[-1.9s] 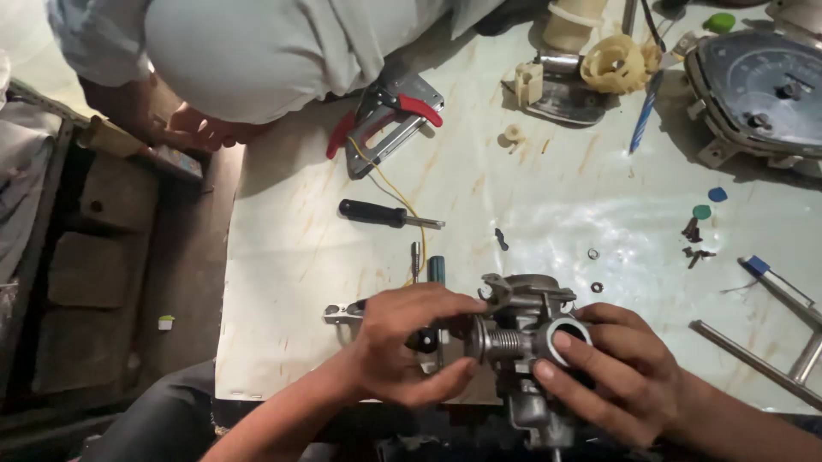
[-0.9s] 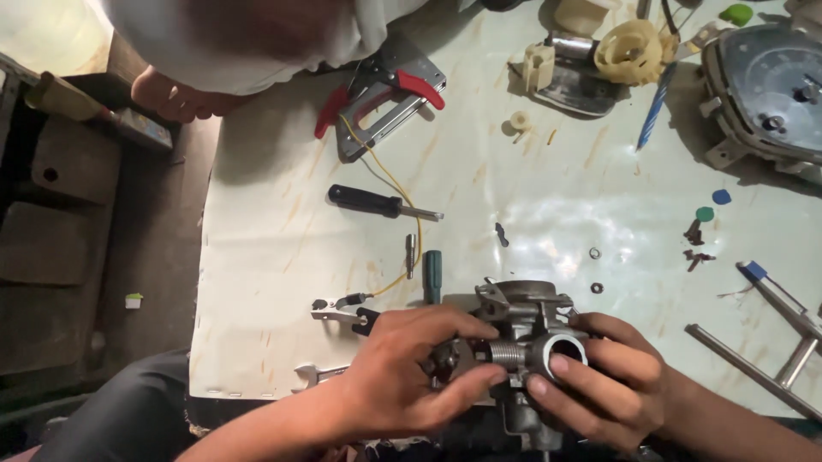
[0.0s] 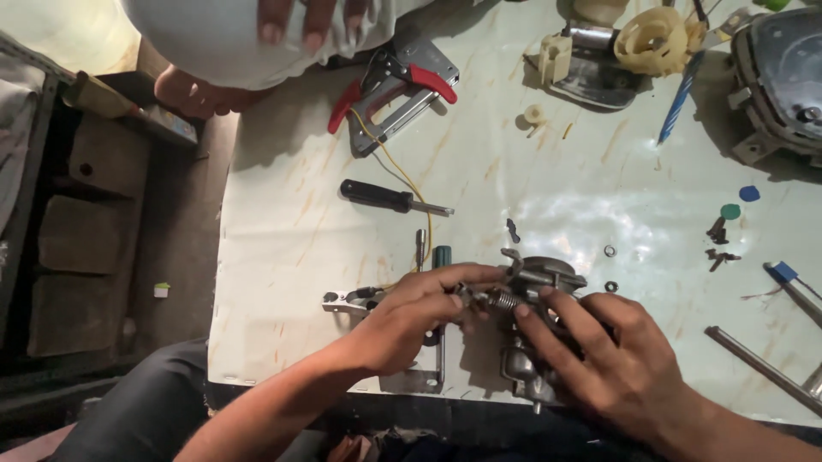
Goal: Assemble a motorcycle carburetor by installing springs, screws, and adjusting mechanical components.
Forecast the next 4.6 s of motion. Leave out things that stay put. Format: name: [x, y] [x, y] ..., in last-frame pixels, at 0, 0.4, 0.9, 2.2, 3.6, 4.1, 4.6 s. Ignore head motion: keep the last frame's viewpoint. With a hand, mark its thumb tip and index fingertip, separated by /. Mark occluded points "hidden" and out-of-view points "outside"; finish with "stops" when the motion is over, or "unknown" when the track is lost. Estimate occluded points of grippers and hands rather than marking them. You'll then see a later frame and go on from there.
metal carburetor body with coil spring: [542, 323] [555, 318] [567, 316] [564, 316] [569, 324] [567, 322] [568, 329]
small metal throttle cam: [462, 296] [460, 294] [476, 309] [480, 328] [479, 342] [476, 342] [484, 354]
left hand: [456, 303]/[501, 276] [460, 313]/[481, 279] [463, 324]/[480, 289] [473, 331]/[485, 303] [475, 336]/[484, 317] [466, 318]/[478, 314] [473, 318]/[487, 321]
right hand: [556, 336]/[524, 308] [554, 328]/[532, 325] [559, 338]/[537, 340] [525, 354]/[525, 341] [566, 383]/[544, 370] [570, 361]/[532, 357] [559, 388]/[554, 362]

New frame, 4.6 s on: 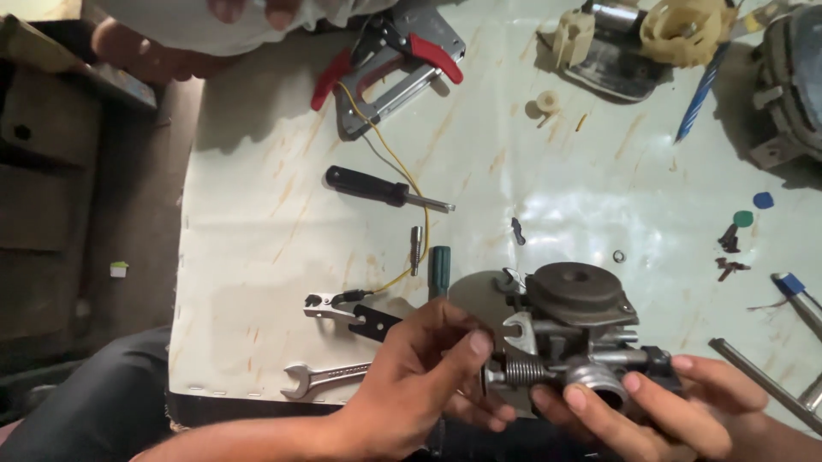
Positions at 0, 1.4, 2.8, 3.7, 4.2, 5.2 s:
metal carburetor body with coil spring: [579, 344] [615, 358] [576, 355] [576, 350] [583, 344] [586, 349]
small metal throttle cam: [491, 375] [517, 370] [516, 388] [500, 373] [503, 368] [463, 364]
left hand: [481, 337]/[493, 334] [505, 402]/[511, 335] [524, 432]/[502, 353] [501, 401]/[495, 327] [505, 392]/[513, 339] [472, 311]/[485, 354]
right hand: [565, 405]/[565, 382] [692, 415]/[645, 384] [575, 404]/[574, 427] [547, 396]/[530, 392] [552, 390]/[537, 380] [565, 405]/[545, 398]

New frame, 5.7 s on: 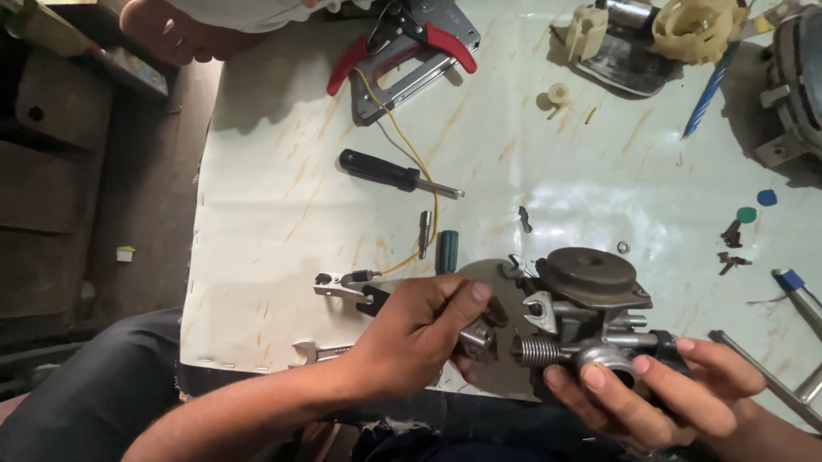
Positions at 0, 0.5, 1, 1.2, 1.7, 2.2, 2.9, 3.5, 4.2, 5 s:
metal carburetor body with coil spring: [592, 329] [619, 319] [608, 327] [601, 326] [579, 316] [568, 307] [593, 301] [572, 320] [550, 352] [566, 360]
small metal throttle cam: [477, 339] [486, 338] [510, 353] [513, 355] [495, 341] [483, 331] [481, 320] [469, 343] [464, 344] [476, 336]
left hand: [483, 285]/[507, 318] [474, 283]/[512, 313] [500, 323]/[508, 318] [501, 328]/[505, 329] [493, 301]/[498, 321] [479, 291]/[491, 286] [499, 344]/[504, 293] [515, 360]/[520, 325] [507, 350]/[518, 318] [519, 363]/[512, 333]
right hand: [570, 378]/[557, 373] [615, 365]/[583, 381] [576, 379]/[569, 383] [580, 392]/[599, 375] [558, 369]/[537, 359] [542, 368]/[527, 343] [555, 348]/[560, 328] [552, 361]/[538, 348] [546, 453]/[536, 320] [545, 381]/[523, 319]

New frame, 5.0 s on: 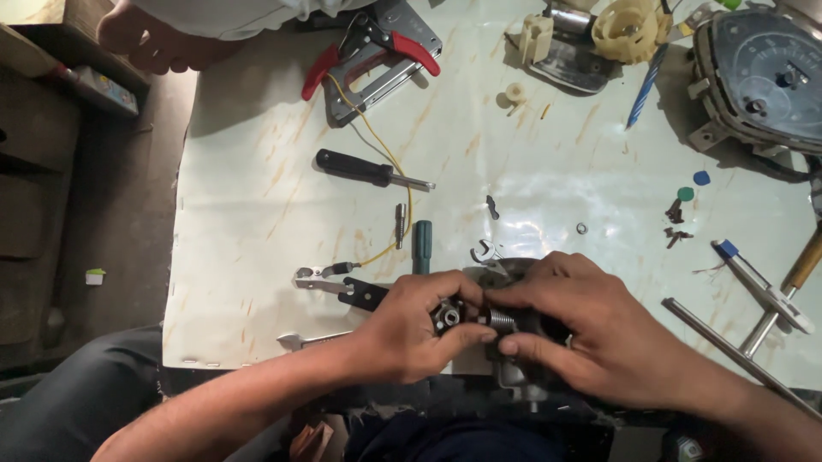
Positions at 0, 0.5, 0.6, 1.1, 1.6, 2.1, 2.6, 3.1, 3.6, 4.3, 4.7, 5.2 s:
metal carburetor body with coil spring: [528, 329] [526, 326] [523, 325] [522, 327] [520, 327] [523, 324] [535, 309] [534, 302] [528, 310] stops
small metal throttle cam: [447, 316] [447, 321] [446, 318] [444, 316] [449, 294] [459, 316] [476, 300] [474, 309] [465, 325] [463, 325] [463, 324] [466, 318]
left hand: [487, 336]/[480, 311] [485, 326]/[482, 297] [483, 321]/[481, 293] [489, 340]/[461, 294] [462, 322]/[463, 269] [462, 334]/[451, 298] [472, 307]/[483, 294] [473, 299]/[480, 311] [464, 300]/[450, 322] [467, 308]/[446, 318] [464, 303]/[444, 318] [463, 309]/[467, 306]
right hand: [510, 349]/[488, 295] [505, 321]/[485, 274] [504, 320]/[489, 273] [508, 328]/[497, 293] [507, 326]/[537, 319] [507, 327]/[550, 331] [513, 318]/[563, 337] [502, 337]/[545, 352] [493, 348]/[519, 358] [488, 345]/[514, 357] [487, 345]/[514, 356] [494, 346]/[522, 358]

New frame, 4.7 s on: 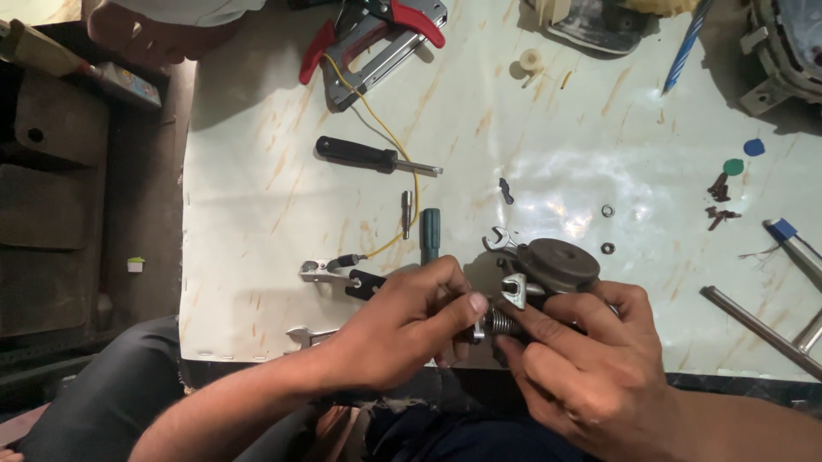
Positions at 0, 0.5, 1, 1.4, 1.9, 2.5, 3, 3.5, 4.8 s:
small metal throttle cam: [479, 323] [482, 318] [480, 306] [470, 308] [481, 309] [486, 320] [486, 323] [451, 333] [469, 342]
left hand: [480, 302]/[460, 316] [479, 310]/[485, 303] [462, 336]/[501, 280] [457, 334]/[497, 280] [469, 318]/[498, 285] [480, 325]/[487, 299] [477, 314]/[475, 316] [465, 305]/[466, 336] [506, 361]/[495, 320]
right hand: [506, 347]/[535, 361] [513, 348]/[544, 363] [516, 348]/[546, 363] [514, 352]/[552, 369] [517, 351]/[557, 372] [516, 343]/[546, 366] [515, 346]/[541, 363] [517, 345]/[543, 349] [518, 355]/[514, 333]

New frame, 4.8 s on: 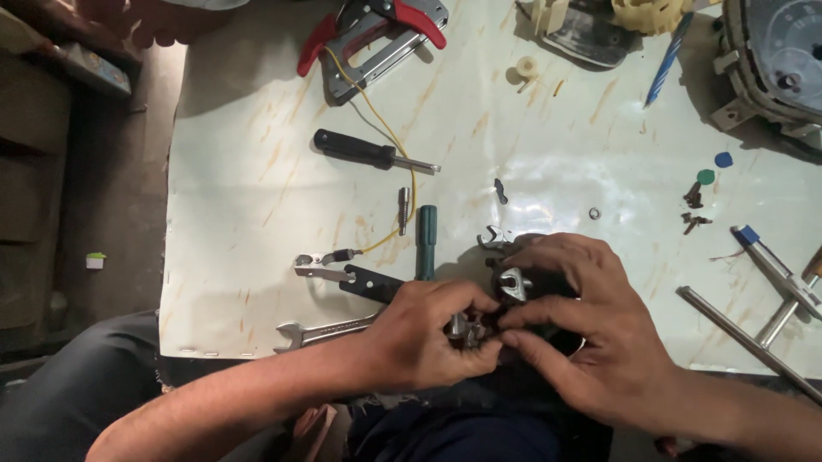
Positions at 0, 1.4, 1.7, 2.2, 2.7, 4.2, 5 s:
small metal throttle cam: [465, 330] [460, 329] [465, 341] [468, 352] [471, 336] [490, 321] [490, 320]
left hand: [501, 348]/[491, 309] [504, 347]/[486, 316] [505, 358]/[497, 327] [488, 348]/[516, 325] [486, 364]/[520, 358] [483, 337]/[493, 309] [483, 323]/[479, 308]
right hand: [513, 341]/[511, 319] [513, 333]/[506, 304] [526, 330]/[522, 306] [525, 349]/[513, 317] [536, 366]/[529, 343] [530, 344]/[510, 316] [524, 339]/[505, 309]

